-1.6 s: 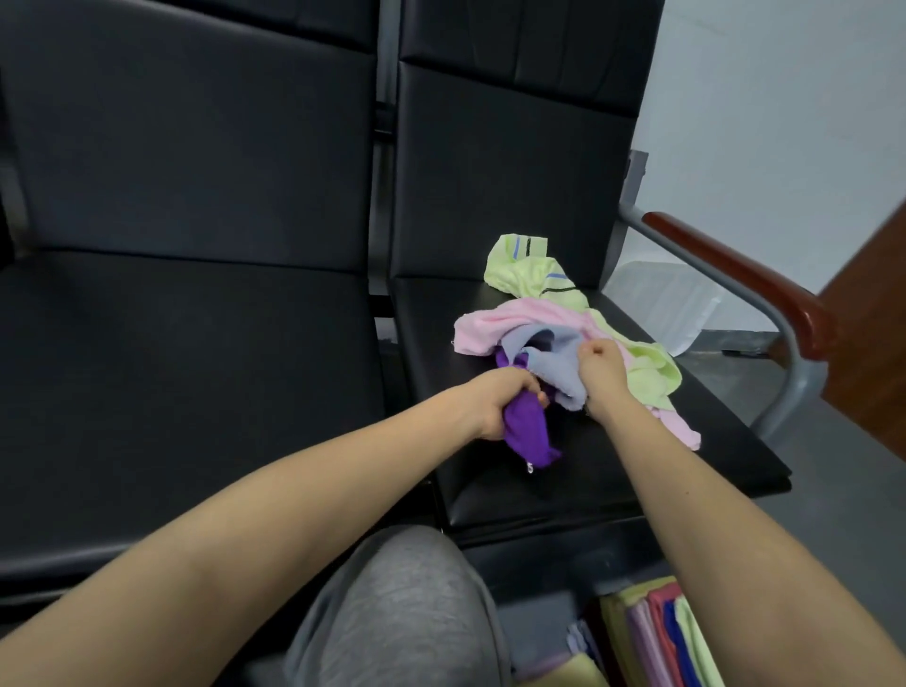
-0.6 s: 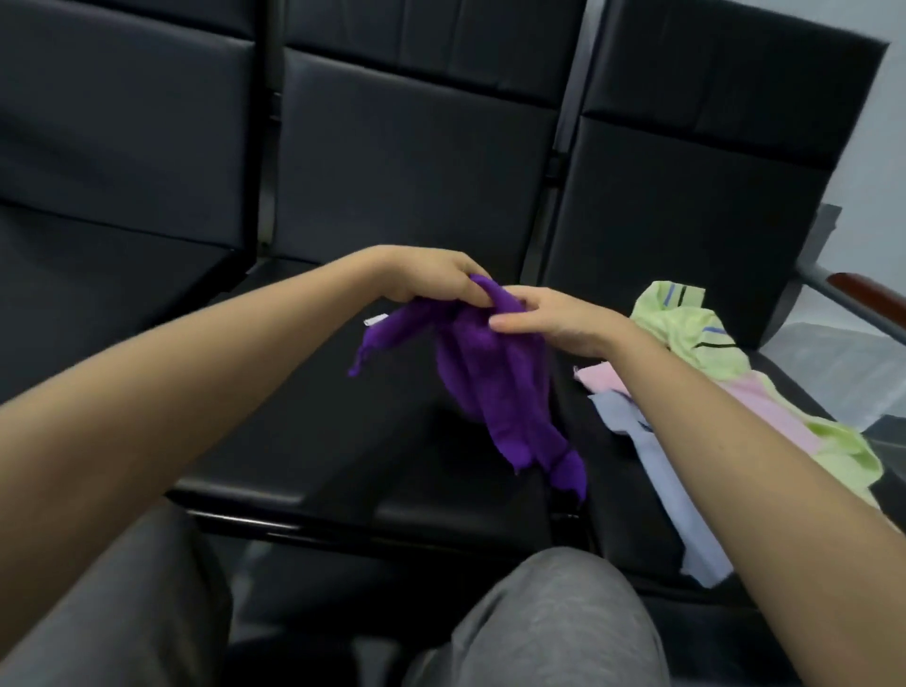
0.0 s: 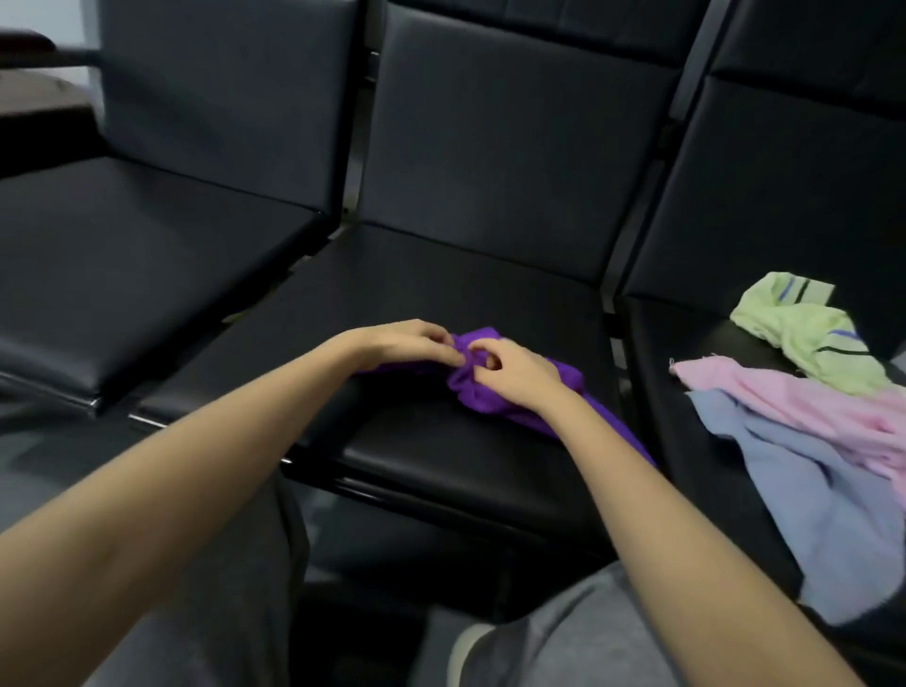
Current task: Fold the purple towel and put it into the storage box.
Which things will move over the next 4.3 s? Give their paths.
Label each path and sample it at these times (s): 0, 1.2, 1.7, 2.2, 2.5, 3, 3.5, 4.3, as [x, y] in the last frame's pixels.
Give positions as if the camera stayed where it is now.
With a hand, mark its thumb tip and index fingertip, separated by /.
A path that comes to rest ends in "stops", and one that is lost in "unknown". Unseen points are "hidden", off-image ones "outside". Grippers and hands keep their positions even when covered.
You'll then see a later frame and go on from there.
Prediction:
purple towel: [481, 385] [504, 364] [511, 166] [479, 392] [477, 399] [468, 366] [493, 371] [454, 349]
left hand: [465, 363]/[460, 366] [444, 328]/[441, 309] [426, 69]/[434, 54] [351, 357]/[359, 357] [362, 329]/[364, 334] [371, 282]/[368, 290] [477, 363]/[493, 343] [390, 352]/[423, 315]
right hand: [471, 366]/[466, 343] [543, 333]/[546, 336] [675, 117]/[649, 106] [590, 397]/[567, 399] [576, 362]/[574, 362] [578, 323]/[570, 321] [548, 313]/[542, 302] [501, 397]/[494, 350]

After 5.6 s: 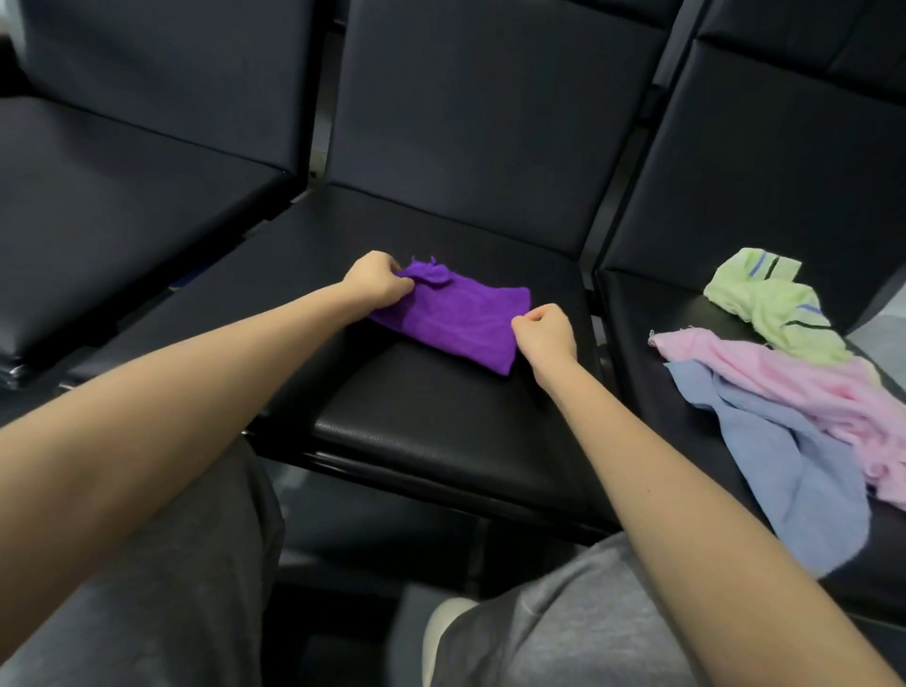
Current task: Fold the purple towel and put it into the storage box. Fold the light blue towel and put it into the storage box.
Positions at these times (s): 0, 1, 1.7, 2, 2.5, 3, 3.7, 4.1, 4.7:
purple towel: [459, 314] [465, 328] [592, 339] [736, 451] outside outside stops
light blue towel: [787, 456] [787, 456] [787, 456] [787, 456] [787, 456] [787, 456] [776, 442] [810, 467] [836, 288]
left hand: [407, 276]/[400, 270] [440, 313]/[418, 299] [592, 312]/[599, 322] [776, 406]/[783, 424] outside outside [791, 475]/[765, 451] [832, 468]/[812, 466] [806, 245]/[825, 251]
right hand: [525, 318]/[524, 314] [485, 322]/[495, 322] [681, 327]/[671, 331] [820, 443]/[801, 438] outside [869, 677]/outside [808, 456]/[796, 461] [863, 453]/[846, 431] [878, 431]/outside

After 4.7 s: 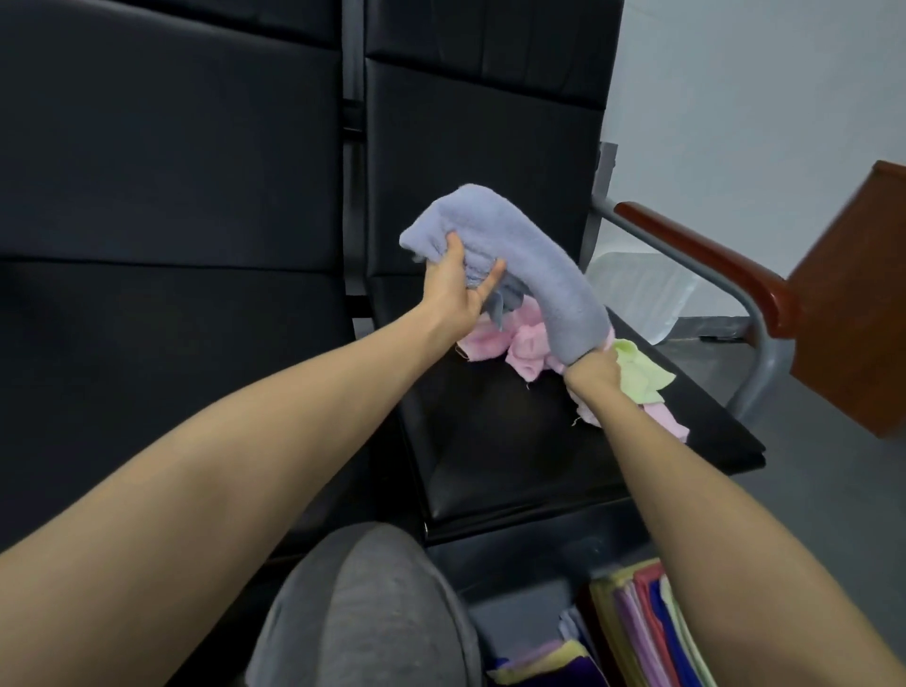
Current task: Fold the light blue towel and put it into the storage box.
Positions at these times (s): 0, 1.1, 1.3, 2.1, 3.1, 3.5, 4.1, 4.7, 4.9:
light blue towel: [512, 255] [216, 332] [171, 319] [125, 392] [159, 386] [127, 392] [137, 367] [182, 369] [244, 359]
left hand: [457, 232]/[477, 232] [133, 235]/[127, 229] [49, 245]/[57, 255] outside [163, 364]/[163, 348] [91, 431]/[137, 381] [108, 364]/[81, 390] [170, 356]/[152, 355] [228, 347]/[225, 343]
right hand: [573, 355]/[602, 349] [306, 300]/[304, 297] [332, 267]/[320, 278] [304, 368]/[297, 366] [252, 377]/[218, 355] [223, 414]/[200, 395] [231, 346]/[247, 371] [234, 357]/[243, 361] [304, 349]/[310, 341]

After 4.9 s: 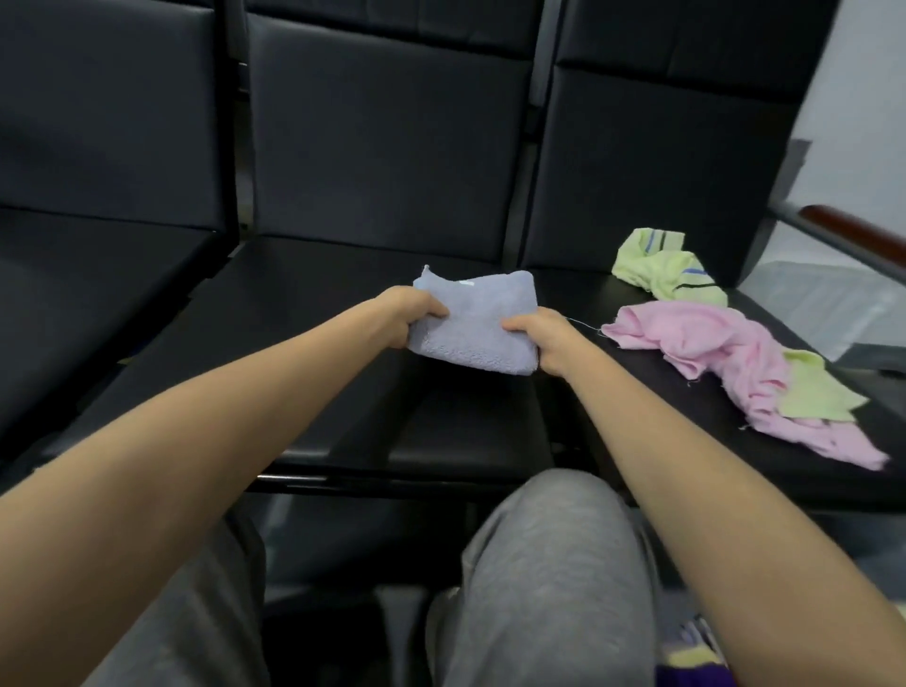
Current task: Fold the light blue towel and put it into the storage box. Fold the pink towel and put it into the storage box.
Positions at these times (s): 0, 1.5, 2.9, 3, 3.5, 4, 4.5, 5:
light blue towel: [476, 323] outside outside hidden hidden hidden hidden hidden
pink towel: [729, 354] [768, 368] [568, 253] [551, 243] [418, 321] [405, 319] [399, 318] [391, 261]
left hand: [446, 314]/[438, 311] [796, 435]/[812, 442] unknown
right hand: [500, 323]/[501, 318] [825, 450]/[813, 434] [630, 309]/[647, 242] [526, 275]/[579, 176] [453, 339]/[441, 298] [414, 347]/[411, 299] [462, 292]/[454, 300] [487, 201]/[493, 207]

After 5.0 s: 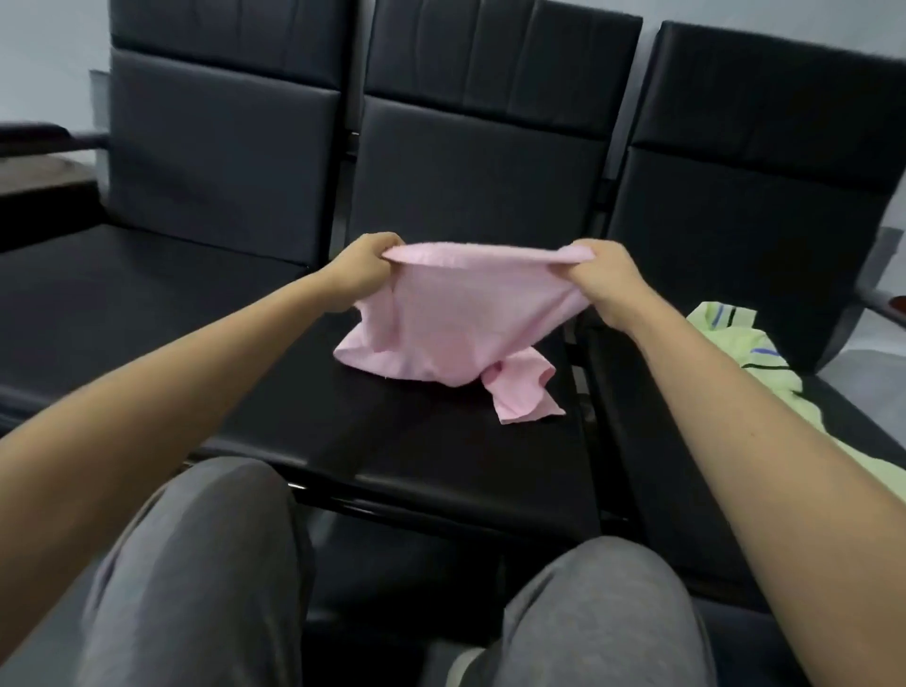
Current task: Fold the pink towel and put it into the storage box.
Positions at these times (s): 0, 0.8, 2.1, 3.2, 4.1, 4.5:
pink towel: [464, 312] [468, 408] [459, 414] [427, 428] [436, 364] [466, 290]
left hand: [382, 264]/[405, 268] [364, 428]/[367, 429] [358, 376]/[351, 381] [349, 321]/[355, 312] [355, 267]/[379, 250] [374, 168]/[364, 169]
right hand: [556, 266]/[562, 272] [555, 438]/[548, 437] [585, 408]/[559, 412] [474, 333]/[458, 313] [533, 285]/[529, 287] [588, 185]/[580, 198]

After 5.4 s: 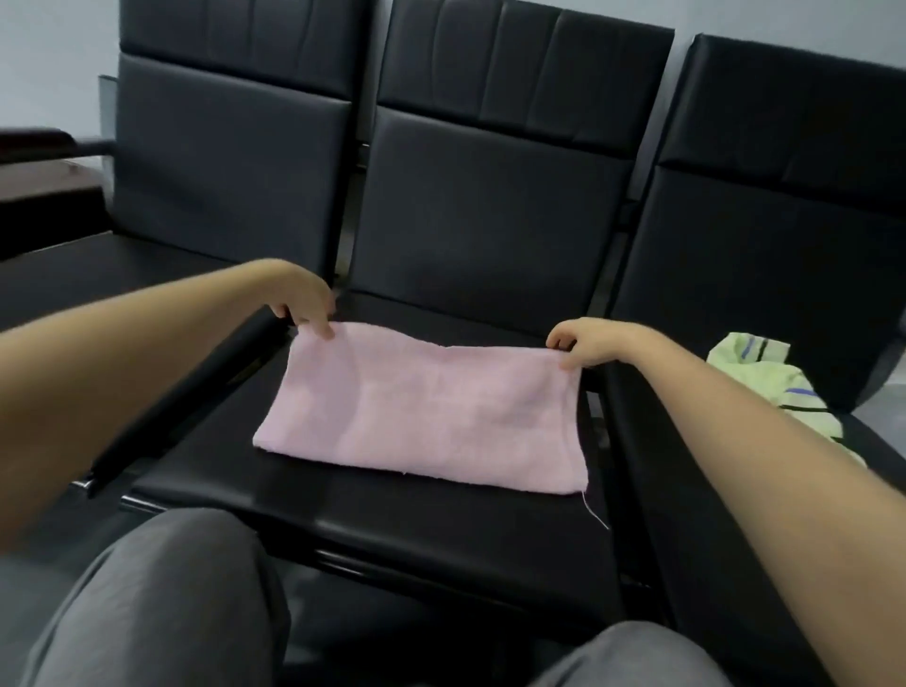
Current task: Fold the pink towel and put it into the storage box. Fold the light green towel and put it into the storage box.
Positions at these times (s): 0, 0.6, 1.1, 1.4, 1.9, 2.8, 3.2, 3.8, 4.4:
pink towel: [432, 411] [410, 389] [458, 412] [446, 413] [441, 405] [581, 442] outside outside outside
light green striped towel: [790, 397] [790, 397] [790, 397] [790, 397] [790, 397] [790, 397] [790, 397] [790, 397] outside
left hand: [326, 336]/[320, 325] [439, 384]/[425, 362] [393, 423]/[418, 388] [417, 451]/[425, 453] [409, 395]/[397, 395] [563, 411]/[556, 414] outside/[807, 650] outside [825, 610]/[817, 523]
right hand: [566, 366]/[550, 352] [520, 381]/[505, 374] [535, 446]/[508, 407] [507, 448]/[499, 449] [484, 403]/[483, 411] [620, 409]/[615, 433] outside outside [827, 540]/[815, 552]

